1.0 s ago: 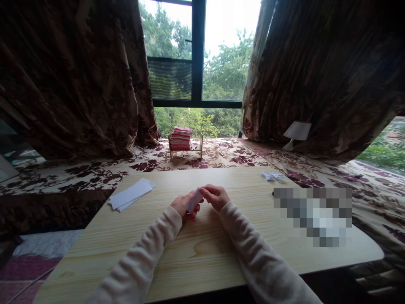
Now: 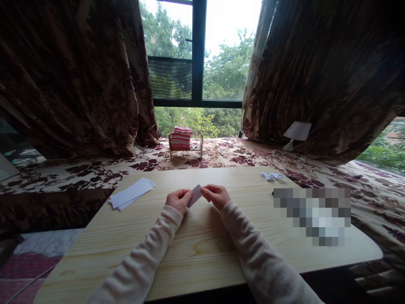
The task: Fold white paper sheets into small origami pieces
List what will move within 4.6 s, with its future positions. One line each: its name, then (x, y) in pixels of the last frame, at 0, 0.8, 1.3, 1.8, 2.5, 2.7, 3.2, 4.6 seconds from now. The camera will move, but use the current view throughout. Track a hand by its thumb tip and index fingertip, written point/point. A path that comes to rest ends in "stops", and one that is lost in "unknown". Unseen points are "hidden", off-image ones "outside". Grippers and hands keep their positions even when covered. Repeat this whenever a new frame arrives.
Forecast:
left hand: (194, 192)/(194, 191) (195, 191)/(193, 192) (196, 191)/(194, 191) (193, 193)/(190, 193) (195, 194)/(189, 183) (194, 193)/(192, 188) (194, 193)/(192, 195) (195, 192)/(193, 192)

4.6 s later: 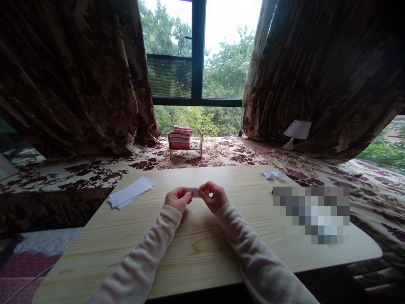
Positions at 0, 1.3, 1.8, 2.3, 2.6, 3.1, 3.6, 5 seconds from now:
left hand: (194, 191)/(193, 191) (190, 186)/(191, 193) (196, 195)/(195, 199) (193, 194)/(191, 202) (187, 187)/(189, 190) (196, 192)/(195, 197) (196, 193)/(196, 196) (195, 191)/(192, 197)
right hand: (200, 191)/(200, 193) (198, 191)/(199, 195) (200, 188)/(200, 192) (200, 191)/(200, 195) (204, 181)/(202, 188) (196, 190)/(198, 195) (197, 189)/(197, 190) (200, 189)/(201, 193)

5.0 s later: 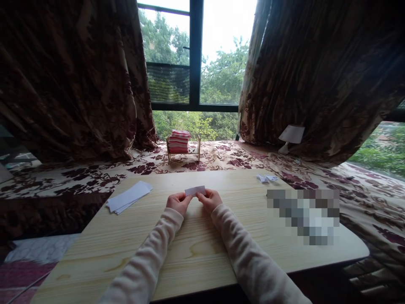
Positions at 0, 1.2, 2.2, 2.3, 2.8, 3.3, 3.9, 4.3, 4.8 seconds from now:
small white folded paper sheet: (195, 191) (192, 199) (190, 197) (191, 196) (193, 193) (190, 191) stops
left hand: (192, 195)/(189, 201) (192, 195)/(191, 197) (184, 190)/(182, 200) (184, 189)/(181, 199) (192, 192)/(190, 202) (188, 193)/(189, 199) (188, 192)/(189, 196) (187, 191)/(189, 197) (183, 197)/(186, 183)
right hand: (197, 193)/(198, 197) (194, 194)/(195, 196) (195, 190)/(198, 198) (195, 189)/(198, 199) (202, 185)/(203, 196) (198, 194)/(196, 187) (199, 194)/(195, 187) (198, 195)/(195, 190) (199, 192)/(197, 190)

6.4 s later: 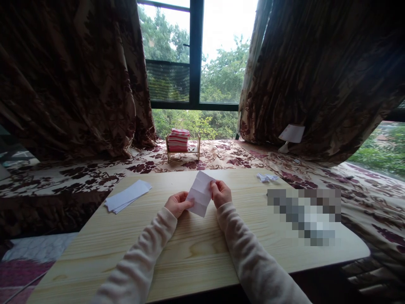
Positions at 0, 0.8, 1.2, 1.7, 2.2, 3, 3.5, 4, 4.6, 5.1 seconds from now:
small white folded paper sheet: (200, 193) (198, 205) (196, 211) (204, 227) (203, 229) stops
left hand: (196, 202)/(194, 197) (194, 201)/(195, 201) (193, 204)/(195, 202) (201, 244)/(207, 230) (203, 246)/(206, 233) stops
right hand: (211, 181)/(211, 185) (201, 196)/(202, 194) (202, 196)/(203, 196) (210, 214)/(208, 215) (207, 214)/(202, 214) (206, 228)/(204, 230) (205, 227)/(203, 229) (205, 230)/(205, 233) (205, 230)/(203, 233) (210, 241)/(204, 236)

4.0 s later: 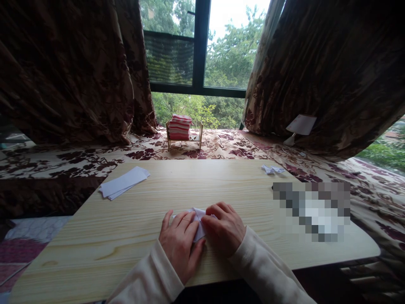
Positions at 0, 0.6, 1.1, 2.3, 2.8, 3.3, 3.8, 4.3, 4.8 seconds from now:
small white folded paper sheet: (199, 224) (199, 224) (200, 221) (207, 227) (209, 239) (213, 237) stops
right hand: (204, 222)/(204, 225) (204, 222)/(203, 225) (210, 233)/(203, 228) (218, 229)/(211, 229) (211, 229)/(207, 218) (235, 214)/(229, 216) (219, 231)/(211, 223) (221, 224)/(214, 214) (228, 211)/(215, 207)

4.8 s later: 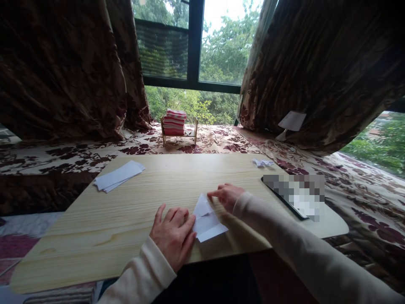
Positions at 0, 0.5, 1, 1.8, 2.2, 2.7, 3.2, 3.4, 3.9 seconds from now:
small white folded paper sheet: (206, 220) (205, 218) (208, 221) (205, 228) (206, 228) (204, 228) (202, 230) stops
left hand: (194, 230)/(198, 217) (195, 228)/(199, 216) (197, 228)/(204, 214) (196, 225)/(203, 215) (198, 222)/(201, 214) (194, 225)/(201, 215) (190, 227)/(198, 219) (186, 229)/(197, 219) (186, 230)/(196, 220)
right hand: (219, 199)/(207, 196) (202, 202)/(199, 196) (203, 199)/(202, 198) (204, 205)/(202, 208) (205, 206)/(202, 207) (203, 208)/(201, 211) (200, 211)/(198, 214) (199, 212)/(197, 214) (197, 213)/(196, 216)

